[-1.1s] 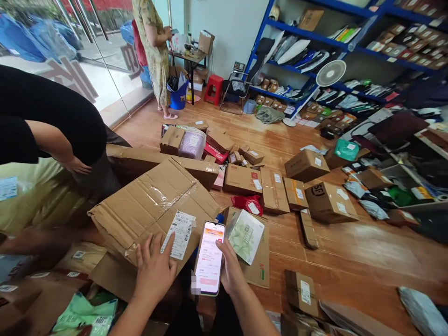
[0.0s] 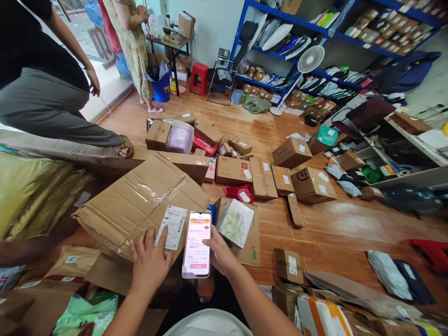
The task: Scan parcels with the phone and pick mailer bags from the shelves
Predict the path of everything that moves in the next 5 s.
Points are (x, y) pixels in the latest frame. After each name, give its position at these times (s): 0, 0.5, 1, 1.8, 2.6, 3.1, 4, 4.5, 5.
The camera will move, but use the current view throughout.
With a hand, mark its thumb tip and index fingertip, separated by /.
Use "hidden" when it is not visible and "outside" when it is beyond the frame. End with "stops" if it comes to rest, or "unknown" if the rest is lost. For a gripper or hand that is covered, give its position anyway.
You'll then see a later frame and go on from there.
smartphone: (198, 245) (201, 250) (201, 247) (198, 245) (202, 246) (204, 245) (204, 252) hidden hidden
large taped cardboard box with white label: (143, 207) (145, 207) (143, 206) (144, 206) (147, 207) (147, 207) (158, 209) (159, 215) (158, 215)
left hand: (160, 248)/(165, 227) (160, 248)/(166, 227) (161, 246)/(166, 226) (161, 247)/(167, 226) (160, 248)/(164, 227) (161, 247)/(166, 224) (183, 242)/(176, 222) (188, 235)/(181, 219) (187, 236)/(180, 219)
right hand: (202, 239)/(201, 228) (209, 241)/(201, 232) (203, 239)/(202, 230) (198, 263)/(200, 230) (212, 232)/(205, 228) (214, 233)/(208, 228) (210, 235)/(206, 234) unknown

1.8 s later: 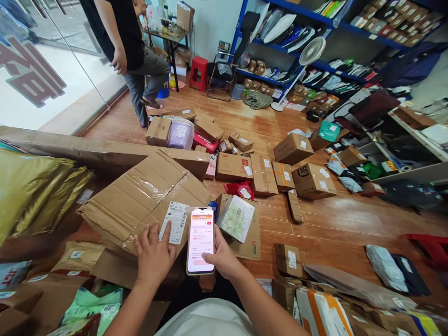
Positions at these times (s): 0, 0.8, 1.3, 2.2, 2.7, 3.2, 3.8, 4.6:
smartphone: (201, 241) (205, 241) (207, 241) (207, 247) hidden hidden (191, 250) (208, 239)
large taped cardboard box with white label: (147, 203) (150, 204) (149, 204) (161, 205) (162, 211) (161, 212) (154, 208) (153, 201)
left hand: (164, 243)/(169, 222) (164, 243)/(167, 223) (164, 243)/(169, 220) (185, 237)/(179, 218) (190, 230)/(183, 216) (189, 232)/(182, 216) (181, 237)/(178, 218) (175, 239)/(176, 218)
right hand: (201, 258)/(203, 226) (214, 228)/(207, 224) (216, 228)/(210, 224) (212, 230)/(208, 229) unknown

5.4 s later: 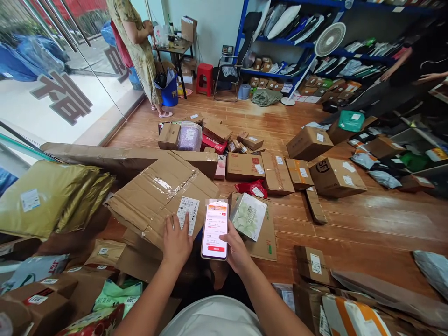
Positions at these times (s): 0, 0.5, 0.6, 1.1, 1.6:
right hand: (219, 237)/(219, 218) (219, 237)/(218, 217) (219, 237)/(218, 217) (218, 237)/(218, 216) (212, 249)/(217, 215)

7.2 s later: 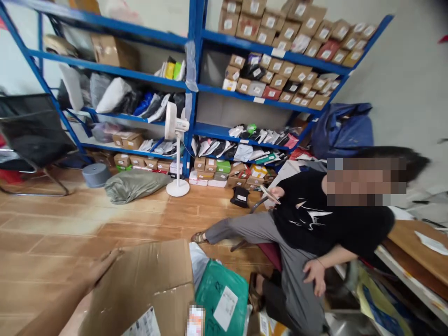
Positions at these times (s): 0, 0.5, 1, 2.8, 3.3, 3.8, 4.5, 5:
smartphone: (195, 322) (197, 302) (189, 246) hidden outside outside hidden hidden
large taped cardboard box with white label: (143, 291) (179, 257) (178, 242) hidden hidden hidden hidden hidden
left hand: (125, 243)/(125, 248) (178, 253)/(178, 246) (179, 242)/(174, 253) outside unknown
right hand: (294, 236)/(285, 242) (307, 244)/(300, 246) (221, 229)/(207, 238) unknown

